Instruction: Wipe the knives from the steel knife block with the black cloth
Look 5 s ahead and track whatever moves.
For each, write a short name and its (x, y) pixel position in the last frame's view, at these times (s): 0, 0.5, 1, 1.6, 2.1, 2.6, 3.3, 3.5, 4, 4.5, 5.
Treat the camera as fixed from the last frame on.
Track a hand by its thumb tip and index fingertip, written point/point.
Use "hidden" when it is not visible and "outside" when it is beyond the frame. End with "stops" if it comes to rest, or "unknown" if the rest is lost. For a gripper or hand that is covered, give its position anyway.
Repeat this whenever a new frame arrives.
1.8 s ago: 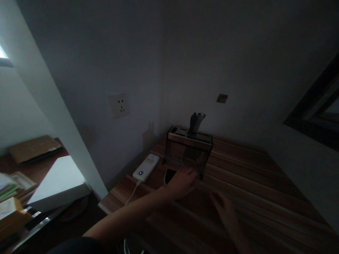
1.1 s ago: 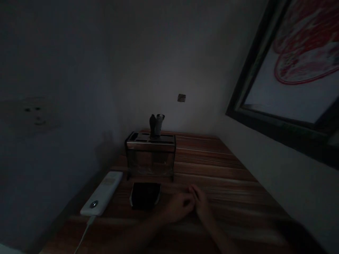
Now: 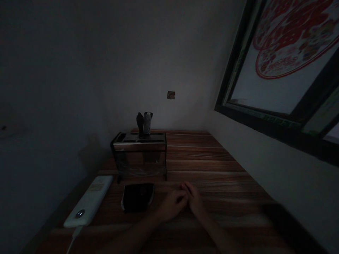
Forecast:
left hand: (187, 197)/(185, 206) (187, 197)/(186, 207) (187, 197)/(185, 207) (188, 197)/(186, 206) (189, 196)/(186, 208) (189, 197)/(186, 208) (188, 197)/(187, 208) (191, 206)/(191, 210) (146, 182)/(148, 185) (117, 154)/(116, 143) (120, 158)/(124, 148)
right hand: (182, 184)/(178, 188) (182, 184)/(178, 188) (182, 184)/(179, 189) (182, 185)/(178, 189) (183, 185)/(178, 189) (182, 184)/(178, 189) (183, 184)/(180, 190) (184, 185)/(180, 190) (183, 190)/(181, 197) (167, 159)/(170, 148) (163, 159)/(164, 141)

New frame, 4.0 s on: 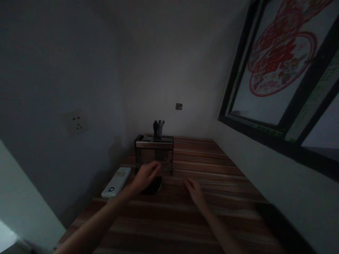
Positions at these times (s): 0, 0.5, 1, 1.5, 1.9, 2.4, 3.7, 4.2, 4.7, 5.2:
steel knife block: (155, 152) (155, 152) (155, 153) (154, 153) (160, 149) (183, 151) (189, 157) stops
black cloth with white edges: (153, 186) (153, 186) (153, 186) (153, 186) (153, 186) (153, 186) (153, 186) (150, 186) (155, 190) (189, 188)
left hand: (159, 167)/(160, 171) (138, 149)/(137, 143) (140, 153)/(141, 147) (140, 153)/(141, 147) (146, 150)/(147, 144) (168, 151)/(168, 142) (159, 157)/(159, 152) (146, 182)/(147, 174) (152, 182)/(152, 179) (185, 180)/(189, 181)
right hand: (185, 179)/(183, 186) (174, 157)/(176, 149) (170, 157)/(172, 144) (169, 156)/(171, 144) (176, 152)/(176, 141) (199, 153)/(197, 143) (215, 164)/(218, 157) (158, 183)/(155, 175) (163, 188)/(161, 182) (196, 182)/(195, 178)

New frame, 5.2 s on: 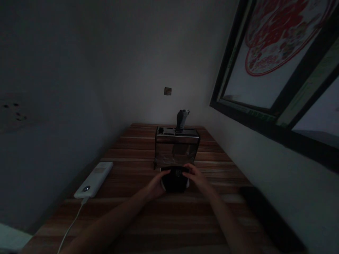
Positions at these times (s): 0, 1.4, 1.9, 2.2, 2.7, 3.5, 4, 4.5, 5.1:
black cloth with white edges: (175, 179) (174, 180) (173, 180) (174, 180) (174, 181) (169, 173) (166, 167) (170, 170) (173, 176)
thin black-handled knife: (180, 121) (180, 123) (180, 124) (180, 115) (201, 68) (170, 166) (169, 167) (170, 166) (165, 168)
left hand: (170, 172)/(175, 172) (171, 175)/(174, 173) (172, 175)/(174, 174) (171, 175)/(173, 174) (171, 174)/(174, 175) (163, 168)/(168, 167) (155, 159)/(167, 159) (169, 174)/(169, 170) (176, 182)/(173, 172)
right hand: (182, 173)/(182, 168) (175, 125)/(172, 129) (174, 128)/(175, 131) (175, 111)/(176, 114) (210, 45)/(211, 53) (178, 181)/(179, 182) (175, 183)/(177, 181) (175, 184)/(176, 184) (175, 189)/(173, 185)

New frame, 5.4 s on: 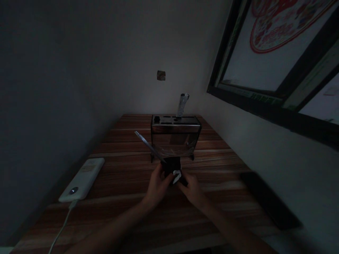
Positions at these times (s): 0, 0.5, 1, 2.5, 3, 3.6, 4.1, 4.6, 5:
black cloth with white edges: (172, 169) (165, 161) (140, 147) (171, 171) (168, 167) (136, 146) (136, 147) (169, 168) (169, 168)
left hand: (176, 173)/(172, 164) (167, 161)/(165, 156) (140, 145)/(140, 143) (175, 175)/(171, 162) (170, 168)/(168, 160) (138, 145)/(137, 142) (139, 146)/(138, 142) (171, 169)/(168, 162) (173, 172)/(170, 163)
right hand: (176, 181)/(172, 176) (173, 178)/(173, 175) (171, 180)/(172, 178) (174, 183)/(170, 177) (171, 181)/(170, 179) (169, 182)/(170, 183) (170, 182)/(171, 182) (172, 181)/(171, 177) (174, 181)/(171, 177)

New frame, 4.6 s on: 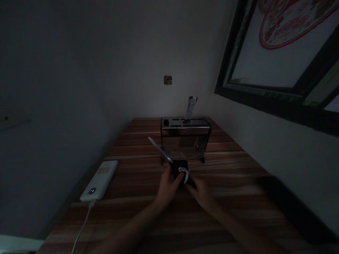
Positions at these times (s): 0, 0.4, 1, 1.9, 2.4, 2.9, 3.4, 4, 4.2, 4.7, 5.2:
black cloth with white edges: (180, 171) (180, 171) (177, 157) (156, 135) (172, 147) (190, 168) (188, 168) (174, 147) (163, 138) (165, 140) (187, 163)
thin black-handled knife: (171, 162) (171, 162) (177, 157) (179, 164) (182, 163) (182, 156) (182, 156) (183, 163) (181, 163) (181, 163) (181, 152)
left hand: (181, 172)/(179, 165) (184, 175)/(180, 166) (180, 158)/(177, 151) (158, 134)/(156, 130) (176, 148)/(174, 142) (192, 172)/(191, 161) (190, 170)/(190, 162) (176, 148)/(174, 143) (166, 140)/(163, 136) (167, 141)/(165, 136) (189, 167)/(189, 160)
right hand: (184, 184)/(182, 180) (185, 185)/(182, 181) (186, 178)/(185, 177) (184, 181)/(185, 182) (185, 180)/(185, 182) (189, 182)/(190, 186) (189, 180)/(190, 185) (185, 179)/(187, 183) (185, 180)/(186, 183) (185, 182)/(185, 184) (188, 181)/(191, 187)

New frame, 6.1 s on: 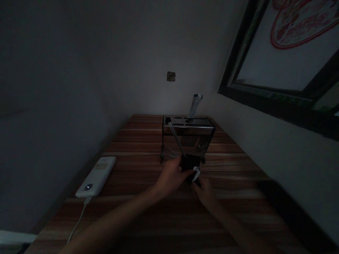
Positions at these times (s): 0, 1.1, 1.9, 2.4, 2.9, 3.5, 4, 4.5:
black cloth with white edges: (191, 167) (160, 132) (192, 171) (192, 171) (189, 165) (161, 133) (172, 142) (192, 170)
thin black-handled knife: (184, 153) (180, 162) (185, 155) (185, 155) (183, 151) (181, 162) (184, 164) (185, 155)
left hand: (192, 171)/(192, 162) (164, 134)/(160, 128) (195, 175)/(194, 163) (195, 174)/(193, 165) (191, 168)/(191, 159) (165, 135)/(162, 130) (175, 144)/(172, 137) (194, 174)/(192, 161)

